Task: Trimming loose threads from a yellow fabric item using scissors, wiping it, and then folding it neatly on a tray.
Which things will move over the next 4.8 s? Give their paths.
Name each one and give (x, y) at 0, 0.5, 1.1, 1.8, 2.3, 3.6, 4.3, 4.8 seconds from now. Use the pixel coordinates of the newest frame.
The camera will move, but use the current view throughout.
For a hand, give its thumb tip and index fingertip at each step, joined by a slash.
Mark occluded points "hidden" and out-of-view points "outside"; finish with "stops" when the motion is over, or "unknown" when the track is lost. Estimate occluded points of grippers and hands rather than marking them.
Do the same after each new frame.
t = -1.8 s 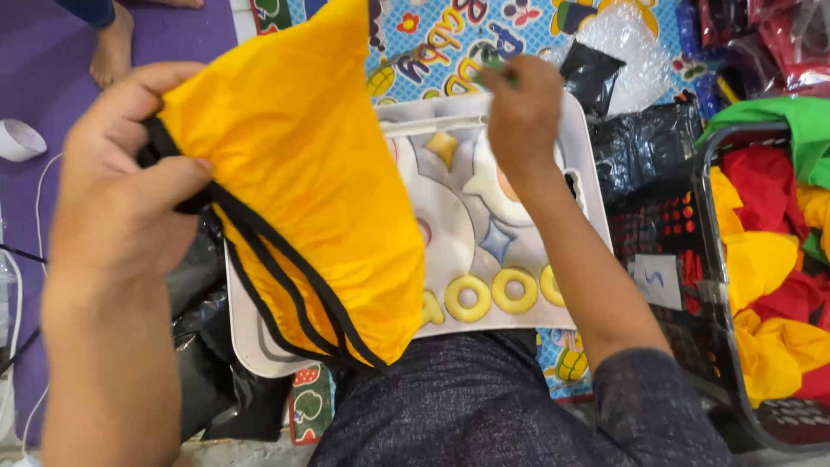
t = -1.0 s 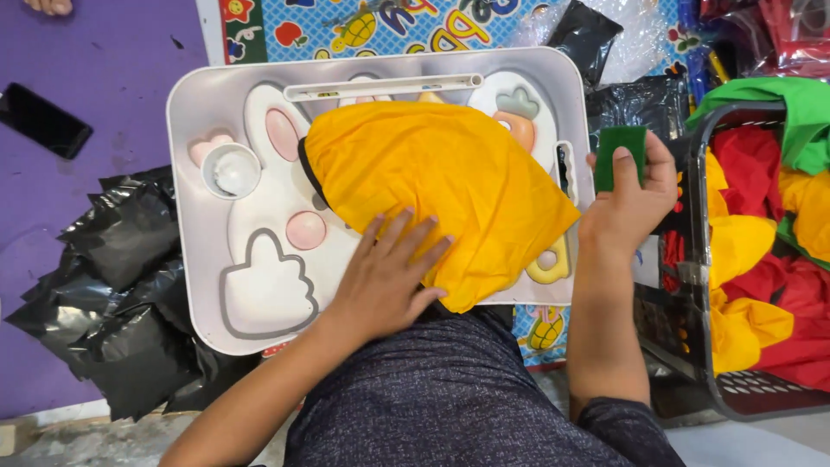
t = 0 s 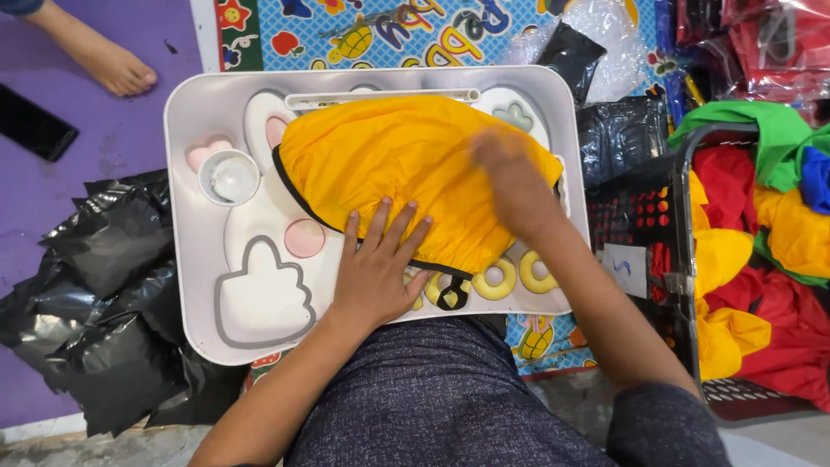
yellow fabric cover with black trim: (415, 176) (408, 182) (425, 173) (428, 175) (419, 168) (436, 165) (419, 166) (410, 173)
small green wiping pad: (536, 128) (495, 106) (493, 138) (492, 173) (490, 246) (636, 228) hidden hidden
left hand: (429, 272)/(428, 222) (400, 258)/(403, 213) (412, 262)/(399, 207) (297, 140)/(301, 143) (269, 135)/(279, 146) (320, 204)/(313, 179) (311, 215)/(290, 166) (283, 213)/(273, 185)
right hand: (484, 150)/(470, 130) (492, 109)/(489, 85) (365, 132)/(338, 124) (511, 186)/(488, 162) (472, 241)/(474, 222) (626, 236)/(647, 218) (606, 249)/(583, 246) (485, 253)/(477, 236)

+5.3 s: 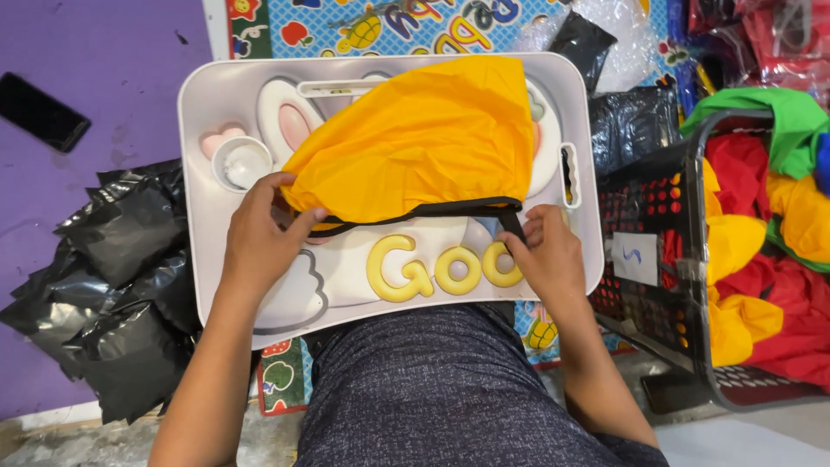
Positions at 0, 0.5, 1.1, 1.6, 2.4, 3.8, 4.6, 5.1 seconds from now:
yellow fabric cover with black trim: (418, 145) (423, 148) (429, 139) (439, 139) (431, 149) (447, 158) (434, 168) (435, 175)
left hand: (321, 211)/(289, 177) (475, 220)/(498, 173) (487, 196)/(510, 165) (494, 189)/(517, 159) (509, 171)/(513, 174) (365, 231)/(350, 210) (375, 228)/(386, 218) (365, 207)/(370, 192)
right hand: (505, 238)/(529, 219) (529, 222)/(540, 221) (511, 194)/(539, 191) (511, 198)/(513, 190) (512, 201)/(530, 178) (384, 295)/(388, 229) (463, 270)/(467, 259) (482, 218)/(479, 232)

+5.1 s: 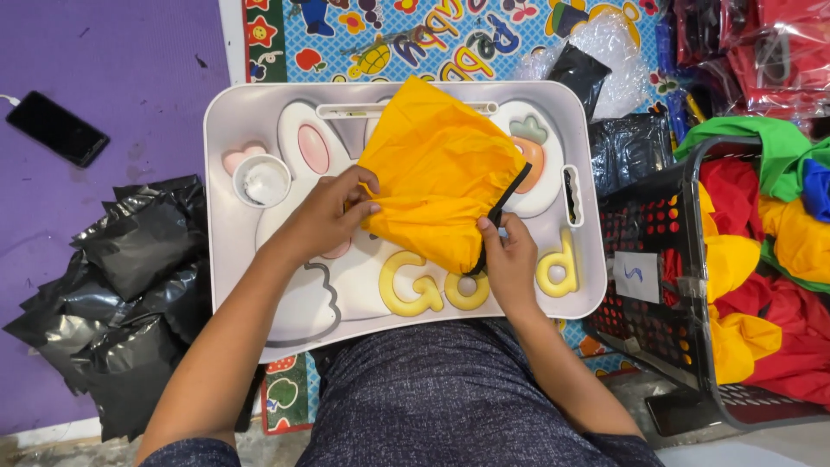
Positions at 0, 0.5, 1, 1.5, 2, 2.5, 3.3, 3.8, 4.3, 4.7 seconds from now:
yellow fabric cover with black trim: (438, 175) (439, 164) (441, 164) (425, 174) (422, 177) (413, 158) (418, 152) (432, 165) (439, 168) (436, 173)
left hand: (371, 206)/(376, 192) (387, 215)/(395, 200) (386, 240)/(398, 178) (378, 219)/(377, 196) (369, 157)/(366, 122) (418, 176)/(409, 140) (409, 239)/(439, 223) (435, 254)/(426, 241) (422, 249)/(430, 200) (418, 254)/(422, 193)
right hand: (484, 216)/(482, 230) (478, 220)/(495, 203) (447, 283)/(454, 204) (461, 253)/(463, 220) (480, 204)/(500, 179) (455, 200)/(484, 199) (476, 193)/(477, 178) (474, 135)/(484, 139) (490, 146)/(499, 151) (440, 181)/(424, 150)

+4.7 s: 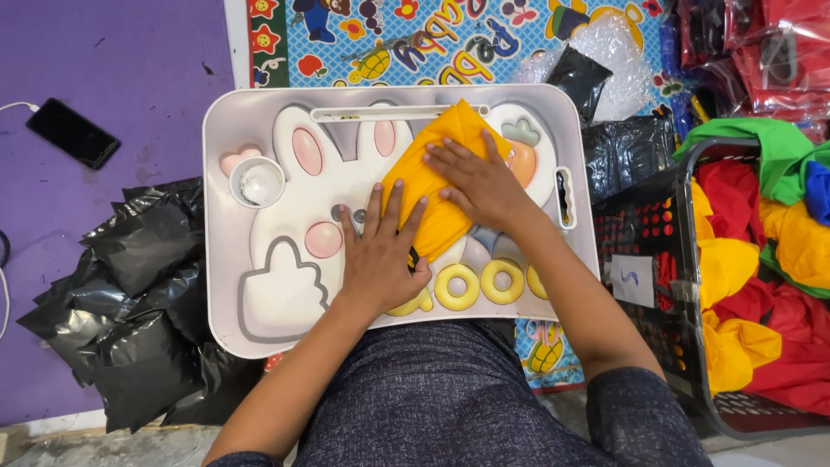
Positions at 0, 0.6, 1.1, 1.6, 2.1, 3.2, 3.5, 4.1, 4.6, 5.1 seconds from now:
yellow fabric cover with black trim: (438, 182) (440, 184) (437, 185) (435, 168) (416, 180) (418, 183) (421, 182) (419, 180) (430, 190) (416, 194)
left hand: (420, 262)/(424, 202) (423, 250)/(412, 196) (422, 229)/(375, 176) (410, 242)/(421, 236) (383, 240)/(381, 216) (392, 252)/(360, 192) (372, 259)/(372, 202) (394, 269)/(379, 204) (358, 200)/(356, 201) (361, 198)/(347, 212)
right hand: (442, 190)/(427, 159) (448, 178)/(438, 146) (446, 178)/(442, 139) (476, 160)/(500, 142) (469, 180)/(495, 154) (395, 231)/(383, 179) (411, 242)/(401, 172) (452, 200)/(440, 175) (506, 131)/(522, 94) (369, 291)/(388, 213)

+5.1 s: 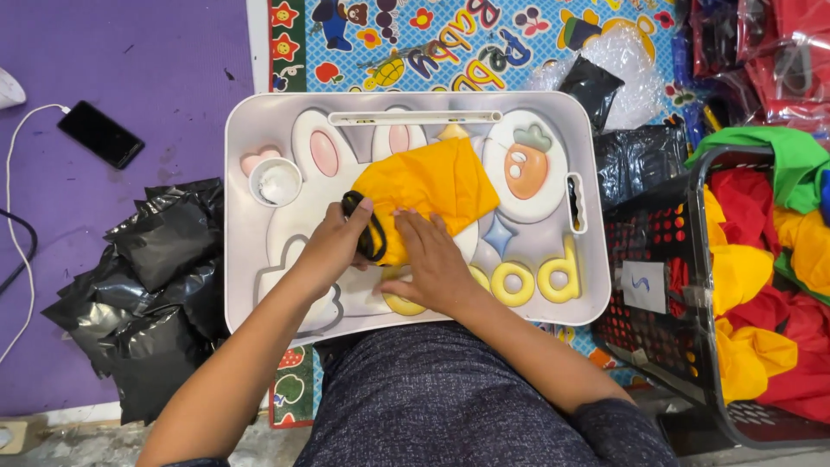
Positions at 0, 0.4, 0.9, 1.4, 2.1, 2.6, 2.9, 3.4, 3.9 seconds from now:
yellow fabric cover with black trim: (423, 197) (427, 195) (435, 196) (438, 193) (440, 198) (442, 202) (447, 182) (449, 196) (439, 188)
left hand: (369, 200)/(356, 214) (382, 241)/(376, 165) (423, 201)/(407, 182) (408, 167)/(407, 166) (438, 220)/(442, 179) (434, 253)/(431, 196) (419, 191)/(412, 160) (448, 198)/(441, 159) (458, 225)/(462, 180)
right hand: (375, 292)/(395, 216) (419, 245)/(417, 226) (442, 220)/(456, 191) (441, 223)/(441, 199) (426, 241)/(438, 182) (445, 257)/(431, 215) (486, 186)/(493, 155) (461, 186)/(497, 148) (442, 222)/(454, 172)

